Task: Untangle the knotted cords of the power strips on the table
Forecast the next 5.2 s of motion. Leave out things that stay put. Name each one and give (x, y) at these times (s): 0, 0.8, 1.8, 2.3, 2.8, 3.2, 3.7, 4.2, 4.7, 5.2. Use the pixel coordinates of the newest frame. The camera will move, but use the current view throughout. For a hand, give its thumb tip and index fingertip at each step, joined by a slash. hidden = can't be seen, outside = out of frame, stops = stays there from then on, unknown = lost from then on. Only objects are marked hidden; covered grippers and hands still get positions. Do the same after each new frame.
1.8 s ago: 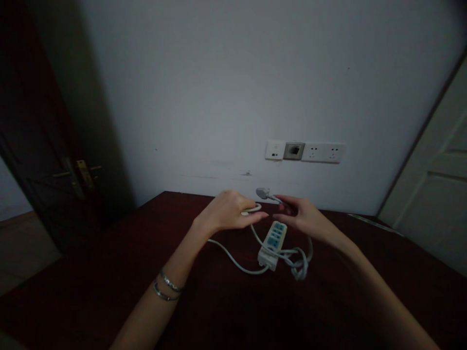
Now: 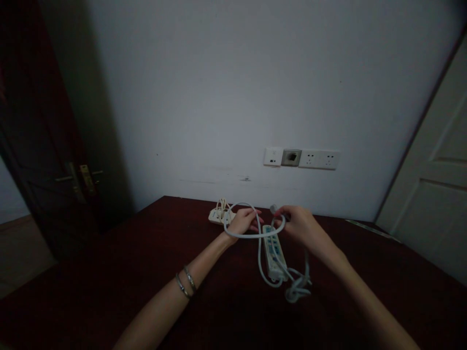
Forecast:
left hand: (260, 212)/(262, 214) (256, 213)/(271, 211) (262, 240)/(276, 240) (257, 236)/(262, 214) (255, 223)/(253, 210) (254, 226)/(254, 219) (257, 220)/(255, 219) (251, 213)/(254, 211) (257, 219)/(261, 218) (259, 224)/(261, 217)
right hand: (278, 220)/(275, 220) (288, 222)/(277, 207) (297, 207)/(299, 201) (287, 211)/(280, 201) (274, 205)/(268, 216) (273, 232)/(256, 220) (273, 215)/(265, 215) (276, 211)/(274, 202) (272, 215)/(267, 209) (278, 213)/(277, 212)

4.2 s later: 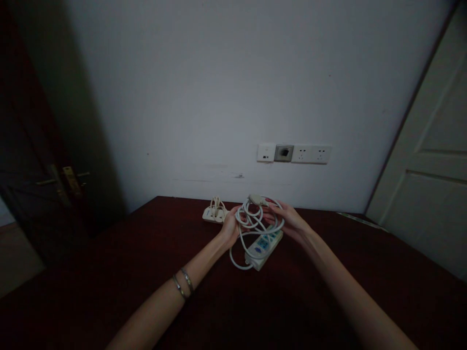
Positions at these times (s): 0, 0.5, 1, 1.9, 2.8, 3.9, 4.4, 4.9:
white power strip with blue sockets and long cord: (263, 247) (263, 247) (263, 247) (265, 247) (263, 249) (261, 250) (261, 248) (259, 258)
left hand: (242, 210)/(246, 208) (248, 216)/(252, 215) (250, 221)/(253, 213) (257, 235)/(250, 243) (246, 318)/(238, 335) (243, 232)/(243, 236) (250, 228)/(253, 231) (261, 230)/(269, 231)
right hand: (267, 207)/(266, 198) (263, 211)/(258, 205) (269, 209)/(268, 208) (309, 208)/(304, 206) (321, 218)/(318, 214) unknown

